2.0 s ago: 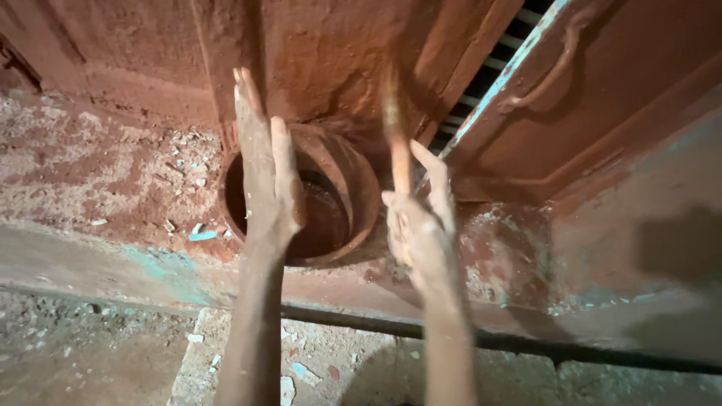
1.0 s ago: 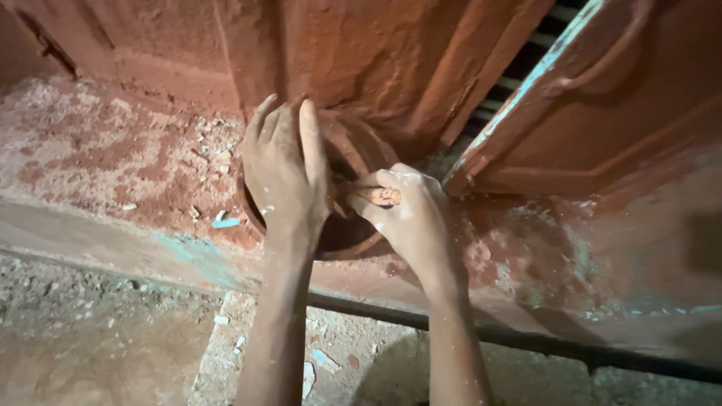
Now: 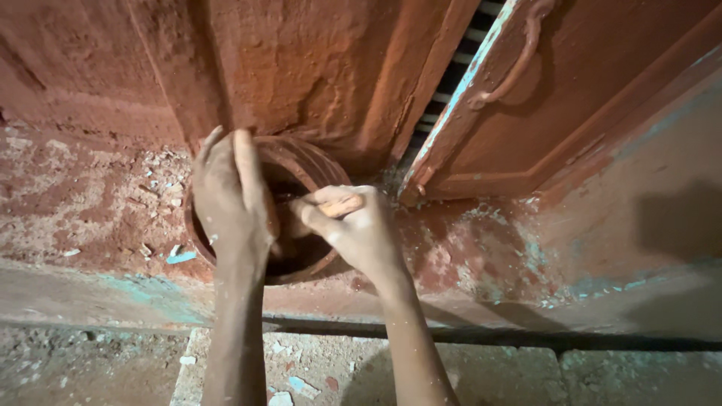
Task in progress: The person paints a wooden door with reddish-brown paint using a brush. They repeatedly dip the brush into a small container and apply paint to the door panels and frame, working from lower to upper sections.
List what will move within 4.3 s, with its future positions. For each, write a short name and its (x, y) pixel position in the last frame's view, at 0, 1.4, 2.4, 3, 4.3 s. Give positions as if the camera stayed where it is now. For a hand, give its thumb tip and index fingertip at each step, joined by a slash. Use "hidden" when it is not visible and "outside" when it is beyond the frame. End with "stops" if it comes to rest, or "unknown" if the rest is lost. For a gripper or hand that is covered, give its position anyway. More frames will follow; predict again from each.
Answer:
wooden-handled paintbrush: (302, 214) (380, 172) (347, 129) (388, 122) (349, 145)
left hand: (239, 136)/(247, 131) (246, 140)/(224, 101) (230, 143)/(187, 91) (218, 146)/(186, 93) (253, 140)/(215, 94)
right hand: (302, 210)/(301, 201) (409, 215)/(401, 187) (335, 183)/(360, 128) (370, 178)/(397, 136) (333, 197)/(354, 149)

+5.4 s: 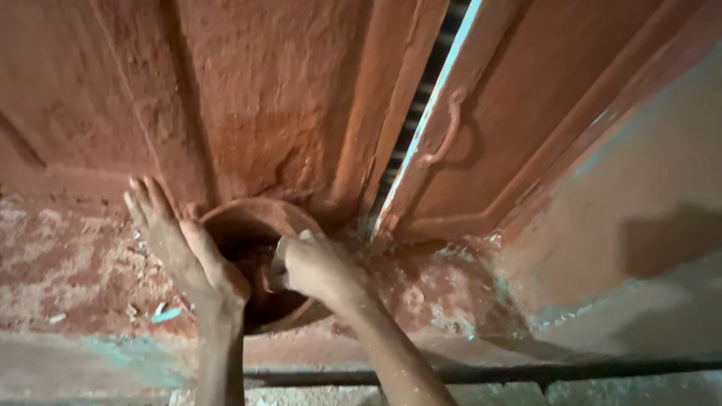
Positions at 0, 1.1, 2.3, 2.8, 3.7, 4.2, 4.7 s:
wooden-handled paintbrush: (274, 274) (375, 221) outside outside outside (612, 117) (615, 25)
small reddish-brown door shutter with curved handle: (513, 118) (513, 118) (476, 127) (461, 132) (471, 145) (473, 149) (466, 143)
left hand: (185, 220)/(149, 179) (254, 307)/(240, 280) (567, 39)/outside (537, 53)/outside outside (498, 7)/outside (476, 10)/outside
right hand: (271, 280)/(278, 268) (396, 252)/(385, 240) outside outside outside (654, 203)/(639, 168) (678, 102)/(662, 71)

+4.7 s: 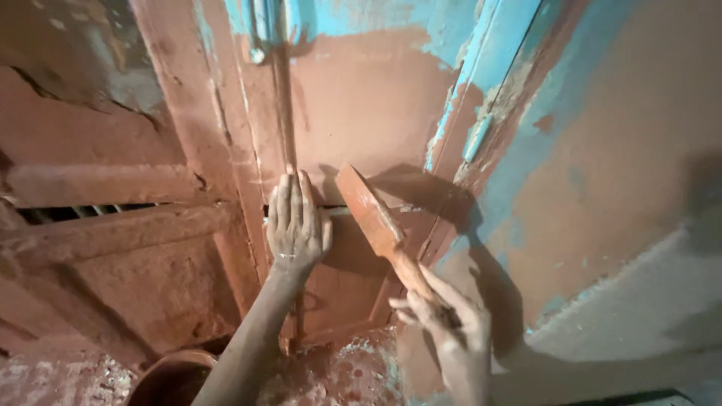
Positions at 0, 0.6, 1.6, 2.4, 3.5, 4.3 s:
wooden-handled paintbrush: (387, 239) (413, 201) (384, 218) (356, 225) (335, 255) (387, 241)
left hand: (319, 210)/(299, 175) (306, 176)/(293, 142) (308, 185)/(300, 146) (287, 190)/(276, 154) (262, 205)/(253, 155) (279, 199)/(275, 158)
right hand: (416, 298)/(420, 265) (468, 237)/(467, 225) (406, 254)/(410, 242) (353, 264)/(353, 249) (341, 297)/(339, 287) (381, 271)/(381, 258)

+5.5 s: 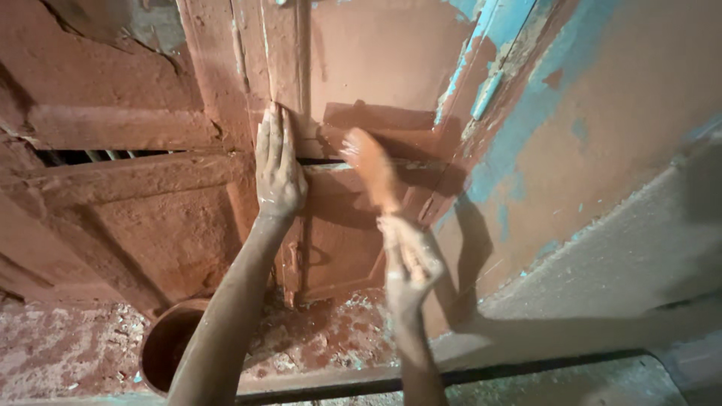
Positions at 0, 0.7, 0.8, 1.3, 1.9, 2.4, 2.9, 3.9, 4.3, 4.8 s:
wooden-handled paintbrush: (384, 192) (342, 207) (374, 200) (431, 230) (389, 171) (342, 171) (463, 182) (476, 209) (324, 203) (370, 204)
left hand: (287, 156)/(281, 115) (291, 152)/(283, 114) (286, 153)/(283, 112) (296, 147)/(273, 112) (281, 143)/(255, 110) (281, 143)/(254, 109) (280, 143)/(250, 111) (282, 146)/(252, 113) (275, 144)/(246, 110) (276, 145)/(248, 112)
right hand: (392, 229)/(391, 217) (357, 244)/(356, 235) (381, 234)/(381, 224) (432, 259)/(435, 251) (414, 190)/(404, 174) (359, 173)/(342, 166) (469, 208)/(473, 183) (463, 235)/(469, 224) (335, 240)/(336, 224) (364, 235)/(366, 220)

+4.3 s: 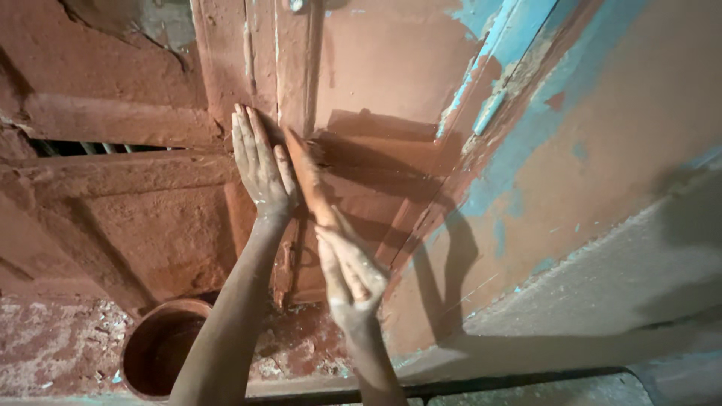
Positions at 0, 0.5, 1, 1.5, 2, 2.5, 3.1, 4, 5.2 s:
wooden-handled paintbrush: (322, 209) (367, 212) (347, 188) (350, 141) (329, 135) (319, 186) (451, 211) (337, 179) (461, 219)
right hand: (331, 247)/(333, 230) (360, 242)/(362, 227) (351, 210)/(345, 189) (359, 188)/(353, 170) (338, 160)/(337, 144) (338, 235)/(320, 217) (442, 244)/(447, 233) (354, 200)/(338, 180) (446, 248)/(453, 239)

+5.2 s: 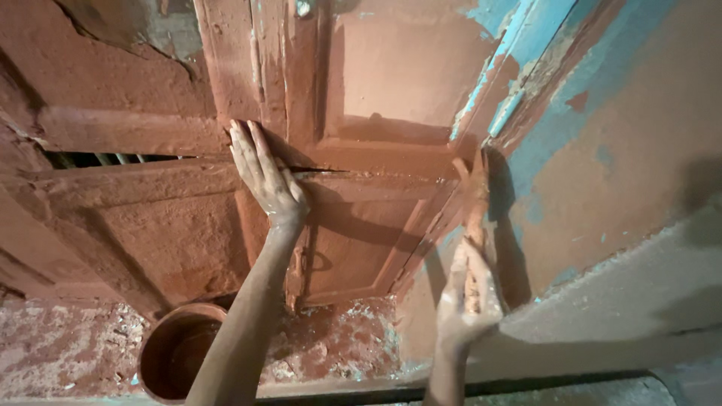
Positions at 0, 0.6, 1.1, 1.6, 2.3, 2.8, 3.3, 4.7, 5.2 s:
wooden-handled paintbrush: (475, 223) (410, 215) (361, 224) (434, 226) (342, 216) (344, 151) (316, 107) (381, 183) (465, 197)
left hand: (277, 159)/(248, 124) (277, 159)/(246, 121) (282, 159)/(248, 122) (282, 161)/(248, 122) (287, 159)/(252, 124) (289, 161)/(258, 120) (290, 163)/(260, 120) (335, 123)/(298, 74) (328, 139)/(307, 95)
right hand: (460, 253)/(467, 243) (411, 250)/(417, 238) (356, 258)/(361, 245) (414, 259)/(422, 246) (349, 248)/(332, 234) (356, 211)/(337, 193) (331, 154)/(310, 130) (378, 217)/(380, 206) (446, 221)/(453, 209)

